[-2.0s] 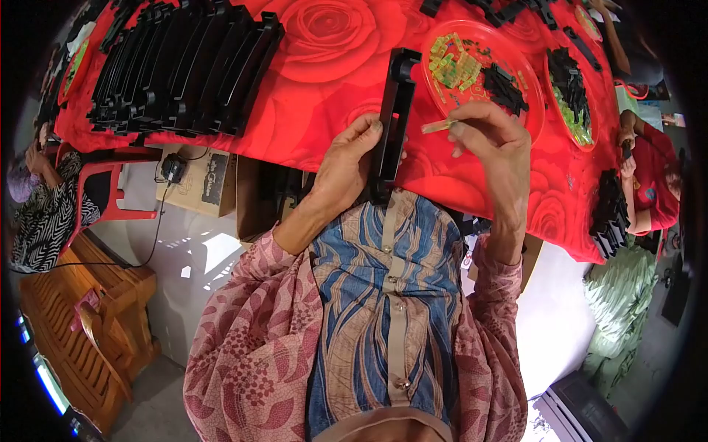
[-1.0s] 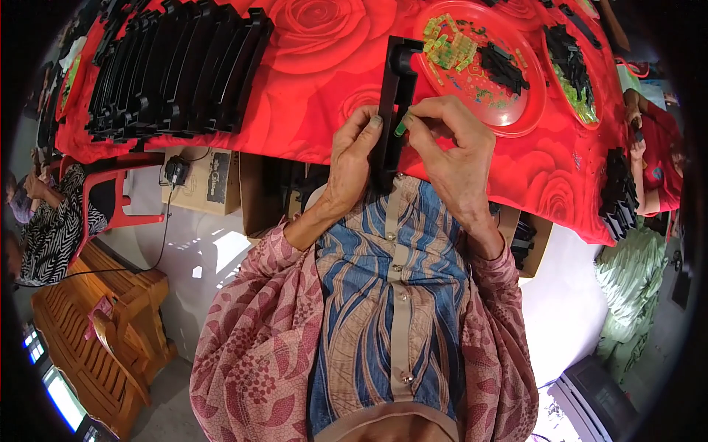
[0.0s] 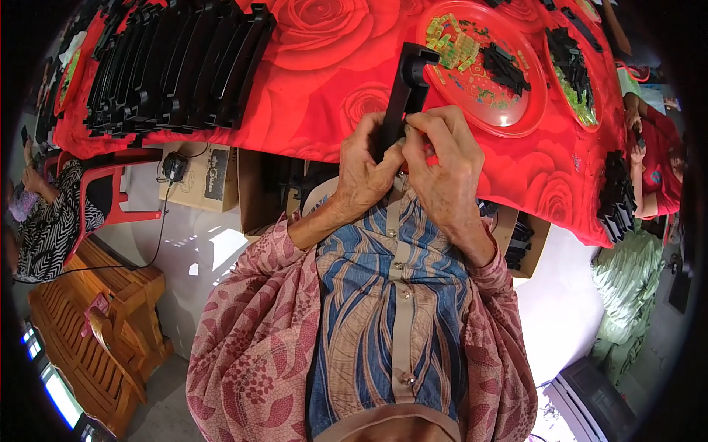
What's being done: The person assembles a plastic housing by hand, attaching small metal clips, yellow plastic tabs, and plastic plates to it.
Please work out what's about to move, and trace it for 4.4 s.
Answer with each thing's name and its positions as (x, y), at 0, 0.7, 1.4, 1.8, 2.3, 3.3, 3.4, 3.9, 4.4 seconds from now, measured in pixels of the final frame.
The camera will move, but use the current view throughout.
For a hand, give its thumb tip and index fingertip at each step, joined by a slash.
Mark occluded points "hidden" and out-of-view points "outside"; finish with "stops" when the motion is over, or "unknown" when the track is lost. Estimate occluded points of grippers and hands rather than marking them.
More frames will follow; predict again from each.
long black plastic housing: (398, 116) (400, 118) (403, 118) (410, 124) (410, 124) (413, 132) (413, 131) (400, 119) (400, 118)
left hand: (400, 144)/(394, 123) (400, 141)/(395, 122) (403, 141)/(398, 126) (403, 150)/(399, 130) (401, 148)/(397, 130) (406, 160)/(404, 135) (405, 158)/(404, 132) (400, 142)/(393, 114) (380, 129)/(391, 96)
right hand: (411, 135)/(415, 121) (408, 147)/(409, 122) (419, 136)/(441, 102) (415, 139)/(433, 101) (417, 135)/(426, 115) (416, 143)/(434, 122) (418, 142)/(435, 122) (405, 139)/(420, 106) (406, 133)/(413, 111)

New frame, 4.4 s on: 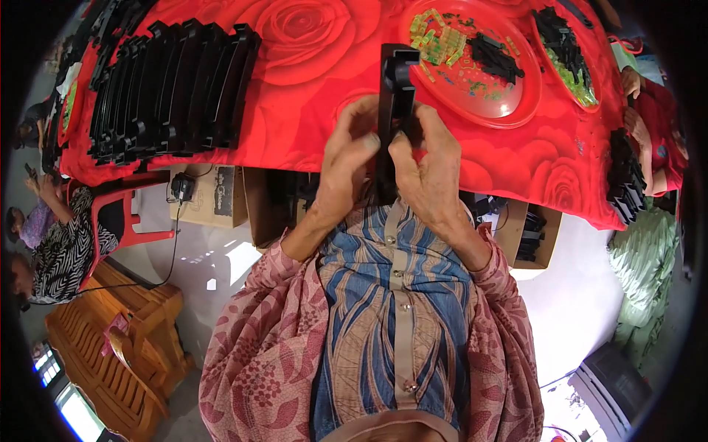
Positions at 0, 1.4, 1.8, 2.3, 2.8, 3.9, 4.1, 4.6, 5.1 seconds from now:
long black plastic housing: (391, 123) (350, 135) (352, 136) (352, 138) (351, 138) (354, 138) (355, 139) (355, 146) (350, 147)
left hand: (370, 136)/(380, 101) (298, 69)/(323, 79) (302, 70)/(324, 80) (308, 70)/(329, 83) (305, 69)/(324, 79) (312, 67)/(335, 81) (310, 67)/(335, 81) (309, 73)/(333, 89) (296, 67)/(319, 81)
right hand: (398, 137)/(402, 114) (360, 174)/(356, 138) (361, 173)/(358, 137) (361, 175)/(362, 143) (372, 192)/(372, 161) (360, 187)/(362, 142) (362, 186)/(363, 141) (368, 188)/(364, 147) (371, 183)/(383, 143)

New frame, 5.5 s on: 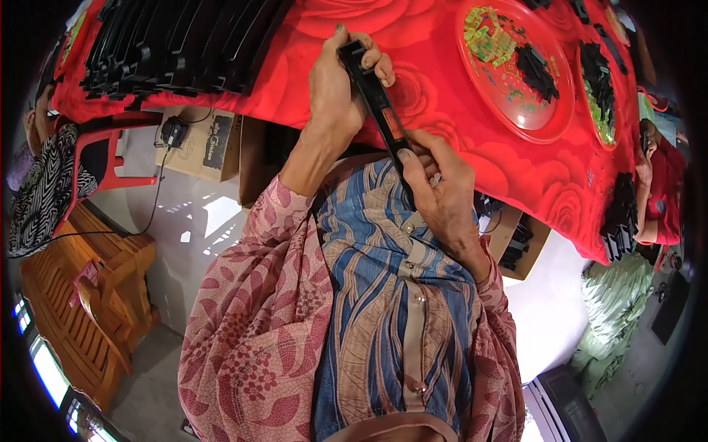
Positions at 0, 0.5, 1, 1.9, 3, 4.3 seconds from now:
long black plastic housing: (385, 120) (381, 119) (381, 114) (386, 117) (432, 109) (433, 118)
small yellow-green plastic vial: (392, 123) (387, 122) hidden hidden (430, 110) (434, 119)
left hand: (345, 26)/(365, 46) (340, 25)/(350, 42) (328, 23)/(358, 42) (335, 23)/(368, 47) (386, 37)/(412, 57) (388, 44)/(399, 64)
right hand: (402, 161)/(409, 136) (399, 168)/(402, 134) (382, 166)/(389, 120) (394, 169)/(394, 119) (474, 127)/(440, 149) (485, 133)/(445, 174)

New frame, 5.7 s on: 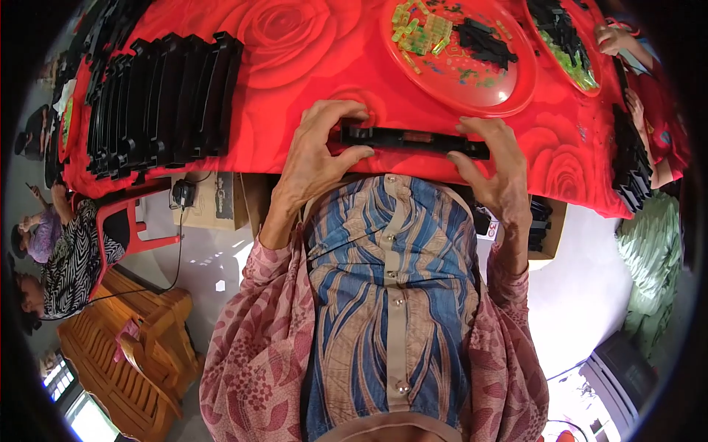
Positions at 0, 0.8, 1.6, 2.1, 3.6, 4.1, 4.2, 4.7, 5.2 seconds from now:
long black plastic housing: (415, 140) (416, 140) (417, 142) (416, 142) (431, 143) stops
small black plastic strip: hidden hidden hidden hidden (478, 69) (473, 95) (450, 110) (425, 113) (430, 139)
left hand: (366, 152)/(362, 113) (363, 154)/(363, 114) (363, 155)/(364, 115) (364, 155)/(365, 115) (408, 128)/(407, 101) (403, 100)/(405, 85) (410, 95)/(427, 113) (412, 126)/(411, 118) (417, 142)/(419, 128)
right hand: (460, 155)/(465, 121) (486, 86)/(484, 76) (490, 30)/(486, 23) (474, 40)/(478, 29) (478, 70)/(471, 62) (482, 99)/(478, 87) (472, 113)/(471, 99) (453, 122)/(449, 103) (443, 143)/(448, 138)

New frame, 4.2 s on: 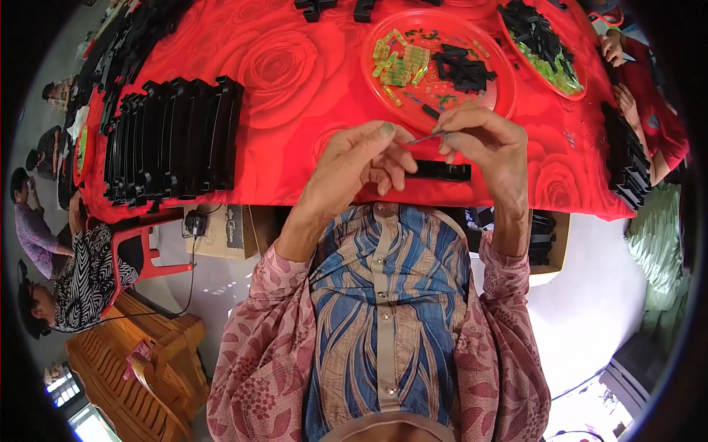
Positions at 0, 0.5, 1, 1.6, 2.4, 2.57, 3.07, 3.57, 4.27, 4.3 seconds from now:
long black plastic housing: (418, 170) (418, 170) (418, 170) (408, 166) (403, 170) (403, 171) (395, 184) (333, 150) (376, 170) (380, 172)
small yellow-green plastic vial: hidden hidden hidden (402, 164) (400, 167) (400, 169) (371, 161) (334, 153) hidden hidden
small black plastic strip: (426, 137) (405, 142) (413, 166) (467, 147) (473, 140) (466, 118) (390, 92) (463, 104) (402, 175) (404, 176)
left hand: (387, 128)/(407, 143) (394, 156)/(394, 148) (402, 170)/(402, 157) (394, 174)/(396, 139) (376, 191)/(370, 165) (388, 202)/(376, 165) (397, 169)/(419, 176) (335, 164)/(331, 128) (362, 184)/(385, 150) (364, 187)/(387, 151)
right hand: (448, 137)/(444, 125) (431, 148)/(426, 130) (425, 169)/(431, 163) (483, 153)/(481, 152) (487, 150)/(485, 147) (482, 130)/(481, 126) (413, 99)/(413, 95) (481, 115)/(473, 109) (420, 174)/(428, 168) (421, 175)/(430, 169)

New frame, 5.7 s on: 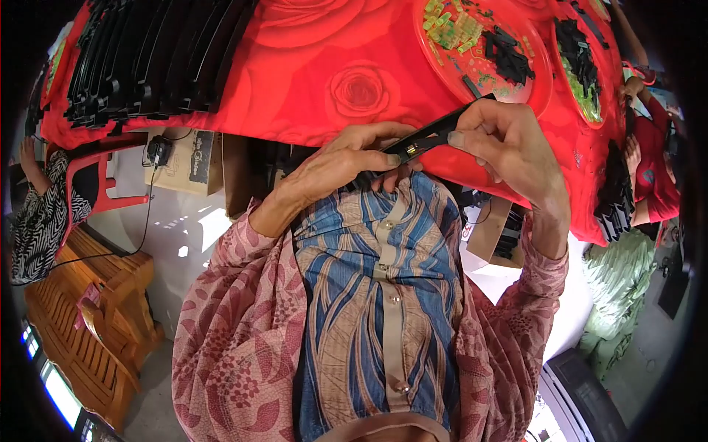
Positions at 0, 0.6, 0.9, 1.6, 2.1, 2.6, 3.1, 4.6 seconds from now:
long black plastic housing: (416, 143) (413, 145) (412, 145) (414, 142) (417, 138) (422, 137) (428, 132) (430, 133)
small black plastic strip: (431, 143) (421, 153) (418, 153) (417, 155) (419, 153) hidden hidden hidden
left hand: (396, 162)/(417, 137) (395, 169)/(416, 141) (398, 170)/(418, 140) (401, 167)/(417, 150) (408, 161)/(405, 149) (401, 156)/(407, 145) (409, 155)/(409, 142) (405, 156)/(405, 135)
right hand: (457, 139)/(461, 140) (452, 145)/(453, 147) (449, 148)/(452, 149) (439, 148)/(452, 148) (439, 146)/(452, 147) (438, 145)/(451, 144) (438, 143)/(451, 147) (439, 150)/(448, 149)

